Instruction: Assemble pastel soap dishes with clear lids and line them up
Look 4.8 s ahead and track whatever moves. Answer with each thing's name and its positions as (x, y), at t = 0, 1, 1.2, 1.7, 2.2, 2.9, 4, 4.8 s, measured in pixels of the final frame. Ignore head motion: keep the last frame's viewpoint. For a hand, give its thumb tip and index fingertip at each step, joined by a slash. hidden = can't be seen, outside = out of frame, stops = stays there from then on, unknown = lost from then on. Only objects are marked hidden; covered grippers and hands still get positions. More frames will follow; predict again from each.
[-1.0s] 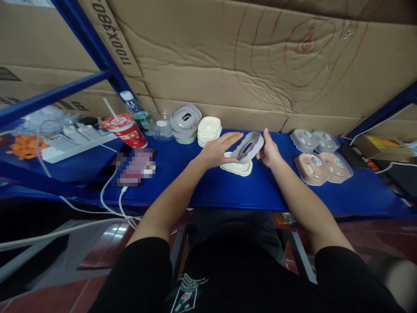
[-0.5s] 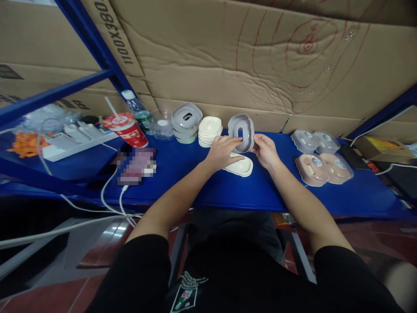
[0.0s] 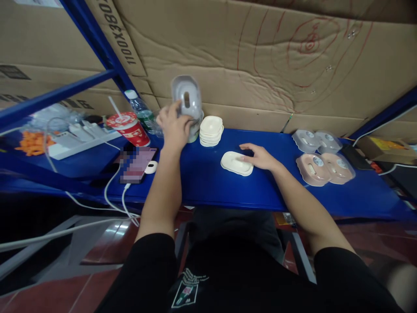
gray soap dish base: (186, 97) (189, 114) stops
cream soap dish insert: (237, 163) (239, 161) (237, 158) (231, 125) (213, 123) stops
pink soap dish base: (313, 171) (313, 171) (313, 171) (313, 171) (313, 171) (274, 166) (233, 157) (232, 156)
clear soap dish lid: (314, 167) (314, 167) (314, 167) (314, 167) (314, 167) (275, 160) (237, 145) (189, 131)
left hand: (193, 122)/(194, 121) (198, 127)/(188, 117) (199, 129)/(187, 118) (195, 123)/(181, 108) (197, 123)/(179, 107) (238, 150)/(237, 136) (234, 150)/(235, 135) unknown
right hand: (239, 159)/(238, 147) (253, 172)/(243, 158) (250, 168)/(245, 159) (233, 137)/(235, 135) (220, 134)/(227, 120) (263, 162)/(266, 140) (241, 153)/(241, 138) (236, 171)/(234, 147)

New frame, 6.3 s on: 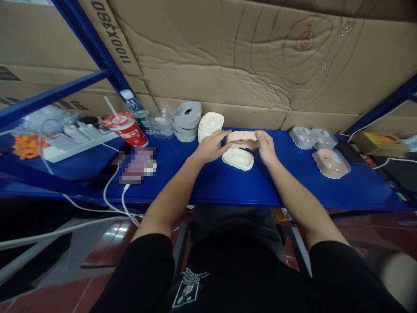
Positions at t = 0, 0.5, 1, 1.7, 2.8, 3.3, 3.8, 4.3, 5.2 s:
pink soap dish base: (243, 140) (239, 130) (178, 107) (168, 108) (185, 107) stops
cream soap dish insert: (238, 158) (238, 158) (234, 161) (211, 116) (210, 119) stops
gray soap dish base: (302, 139) (302, 139) (302, 139) (302, 139) (271, 137) (253, 150) (252, 148) (251, 147) (205, 105)
clear soap dish lid: (303, 136) (303, 136) (303, 136) (303, 136) (271, 133) (245, 138) (136, 98) (160, 119) (157, 124)
left hand: (230, 145)/(232, 132) (231, 144)/(225, 132) (190, 117)/(171, 105) (195, 118)/(171, 105) (197, 118)/(175, 104) (231, 142)/(231, 129) (125, 107)/(138, 109) (148, 107)/(150, 105) (185, 109)/(183, 105)
right hand: (257, 131)/(249, 133) (263, 126)/(249, 130) (249, 173)/(242, 163) (219, 128)/(219, 125) (263, 143)/(271, 136) (257, 138)/(247, 135) (266, 130)/(257, 131) (247, 158)/(250, 138) (257, 145)/(257, 124)

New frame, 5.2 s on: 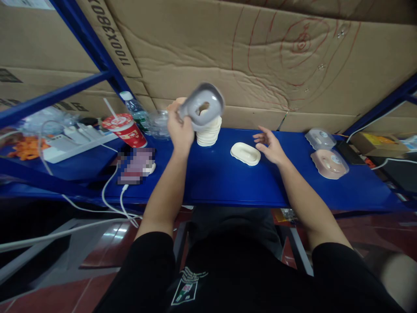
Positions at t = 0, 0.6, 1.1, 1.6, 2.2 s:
gray soap dish base: (203, 106) (191, 104) (180, 102) stops
cream soap dish insert: (246, 154) (245, 152) (217, 114) (208, 117) (208, 117)
pink soap dish with clear lid: (329, 163) (329, 163) (329, 163) (329, 163) (306, 157)
right hand: (254, 145)/(255, 125) (257, 160)/(253, 156) (222, 127)/(220, 126) (223, 124)/(225, 111) (295, 159)/(301, 148)

